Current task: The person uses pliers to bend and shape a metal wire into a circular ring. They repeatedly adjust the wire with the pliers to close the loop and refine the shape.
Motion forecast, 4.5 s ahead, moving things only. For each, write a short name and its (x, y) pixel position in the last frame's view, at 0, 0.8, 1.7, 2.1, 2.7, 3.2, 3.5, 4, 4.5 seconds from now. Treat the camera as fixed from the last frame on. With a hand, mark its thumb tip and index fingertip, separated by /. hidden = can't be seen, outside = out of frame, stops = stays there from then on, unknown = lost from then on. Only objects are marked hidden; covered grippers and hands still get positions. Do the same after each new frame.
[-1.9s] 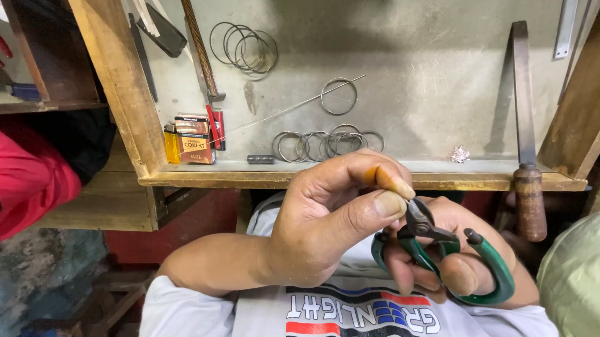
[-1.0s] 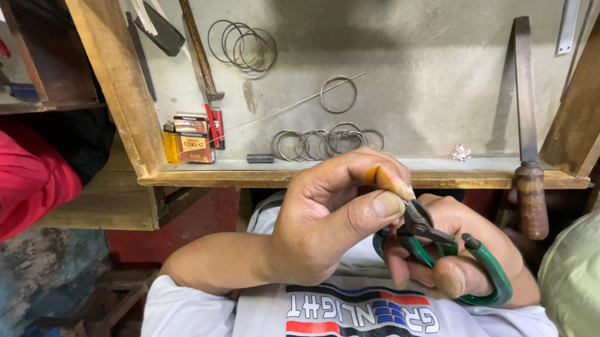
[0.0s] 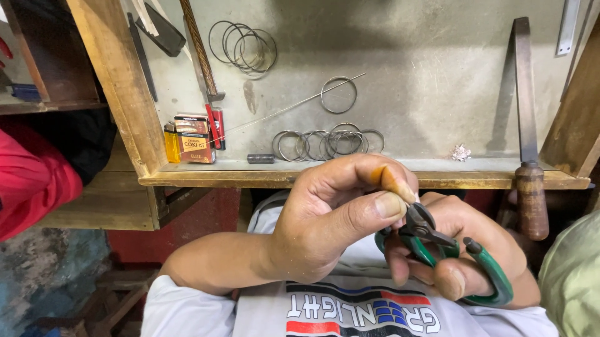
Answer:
green-handled snips: (432, 243) (435, 247) (439, 248) (439, 248) (440, 251) (444, 248) (444, 246) (434, 250) (453, 242)
left hand: (394, 204)/(406, 204) (393, 204)/(408, 206) (395, 208)/(406, 205) (395, 209)/(407, 206) (402, 212)/(413, 211) (399, 212)/(413, 212) (399, 208)/(407, 208) (395, 202)/(406, 207) (385, 188)/(400, 194)
right hand: (450, 280)/(400, 282) (402, 275)/(392, 245) (428, 279)/(398, 268) (428, 282)/(396, 266) (424, 284)/(403, 260) (441, 284)/(407, 264) (438, 277)/(406, 264) (393, 269)/(401, 232) (405, 253)/(411, 245)

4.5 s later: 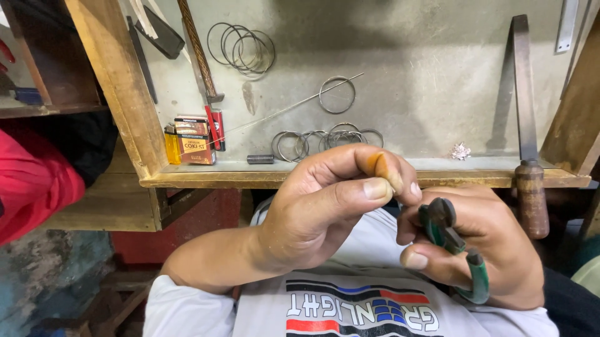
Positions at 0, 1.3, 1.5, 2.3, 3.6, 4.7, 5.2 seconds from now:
green-handled snips: (452, 242) (445, 175) (437, 199) (422, 247) (429, 233) (439, 234) (440, 237)
tiny metal piece: hidden hidden (397, 167) (398, 193) hidden (429, 176) (429, 184)
left hand: (382, 188)/(397, 195) (373, 170)/(372, 174) (382, 164)/(384, 173) (381, 192)/(384, 188) (394, 181)/(400, 172) (421, 174)/(430, 172) (414, 179)/(428, 175)
right hand: (404, 253)/(410, 245) (407, 172)/(429, 162) (401, 204)/(411, 178) (384, 261)/(407, 233) (391, 233)/(428, 227) (403, 237)/(416, 215) (402, 240)/(423, 220)

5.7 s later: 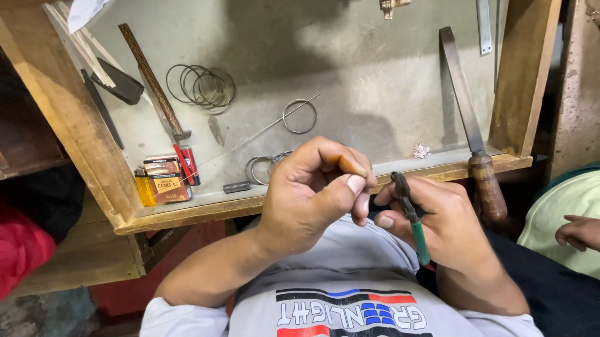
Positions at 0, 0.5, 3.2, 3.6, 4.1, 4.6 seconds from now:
green-handled snips: (412, 215) (411, 236) hidden hidden hidden hidden
tiny metal piece: (383, 196) (382, 198) hidden (357, 184) (362, 179) hidden
left hand: (359, 180)/(355, 175) (375, 202)/(360, 185) (312, 160)/(313, 153) (350, 191)/(349, 175) (347, 185)/(346, 165) (292, 119)/(279, 113)
right hand: (376, 216)/(385, 205) (376, 245)/(387, 223) (434, 86)/(429, 97) (366, 184)/(365, 176) (375, 172)/(378, 174) (393, 153)/(388, 159)

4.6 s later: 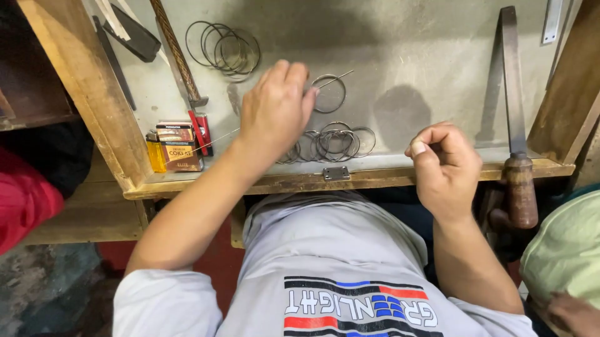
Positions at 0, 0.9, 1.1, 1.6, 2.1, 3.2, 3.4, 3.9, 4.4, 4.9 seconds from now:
silver wire ring: (327, 94) (375, 199) (386, 228) (382, 244) (398, 251) (382, 264) (386, 268) (389, 271) (374, 264) (377, 268)
tiny metal piece: hidden hidden hidden (408, 206) (409, 207) (408, 216) (408, 217) (404, 218) (401, 218) (395, 216)
left hand: (314, 95)/(301, 87) (378, 175)/(394, 162) (388, 195)/(394, 189) (387, 212)/(392, 205) (389, 215)/(393, 213) (391, 226)/(371, 226) (387, 234)/(374, 231) (377, 239)/(380, 231) (380, 234)/(369, 225) (377, 238)/(368, 227)
right hand: (422, 144)/(416, 150) (419, 178)/(418, 176) (422, 188)/(421, 186) (423, 207)/(426, 198) (423, 207)/(428, 201) (422, 211)/(430, 206) (422, 213)/(427, 206) (419, 229)/(421, 207) (423, 217)/(422, 206) (418, 210)/(415, 201)

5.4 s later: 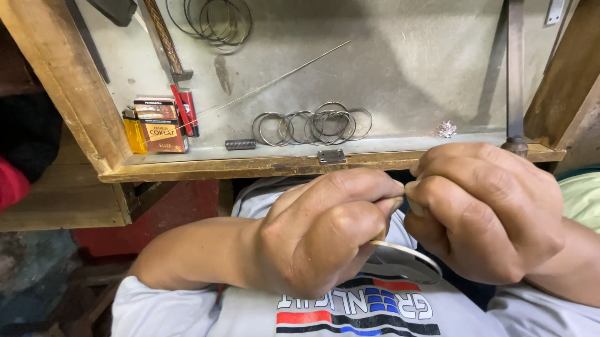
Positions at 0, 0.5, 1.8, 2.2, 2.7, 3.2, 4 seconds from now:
silver wire ring: (405, 262) (393, 268) (395, 287) (401, 294) (403, 283) (396, 287) (387, 251)
left hand: (395, 217)/(375, 217) (393, 212)/(368, 217) (359, 238)/(356, 239) (371, 243)/(359, 243) (365, 241)/(355, 243) (382, 230)/(367, 228) (379, 212)/(358, 194)
right hand: (421, 200)/(424, 181) (430, 196)/(428, 184) (417, 214)/(423, 198) (421, 221)/(425, 200) (412, 219)/(420, 193) (419, 213)/(428, 193) (430, 194)/(436, 183)

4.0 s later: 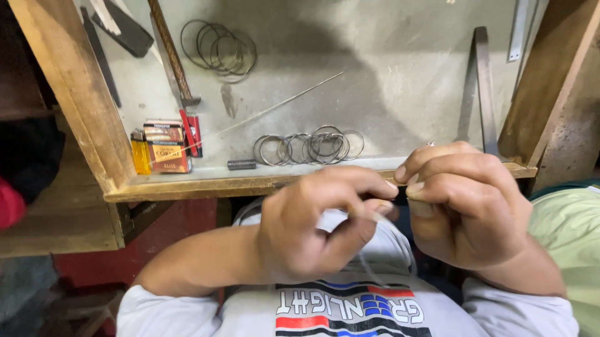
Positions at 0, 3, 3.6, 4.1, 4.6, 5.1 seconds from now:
silver wire ring: (384, 248) (321, 195) (363, 236) (366, 248) (366, 252) (358, 249)
red-handled pliers: hidden hidden (446, 212) (449, 206) (443, 210) (427, 220)
left hand: (376, 214)/(357, 200) (359, 161)/(365, 168) (385, 197)/(389, 183) (388, 210)/(392, 194) (376, 208)/(388, 195) (381, 210)/(386, 200)

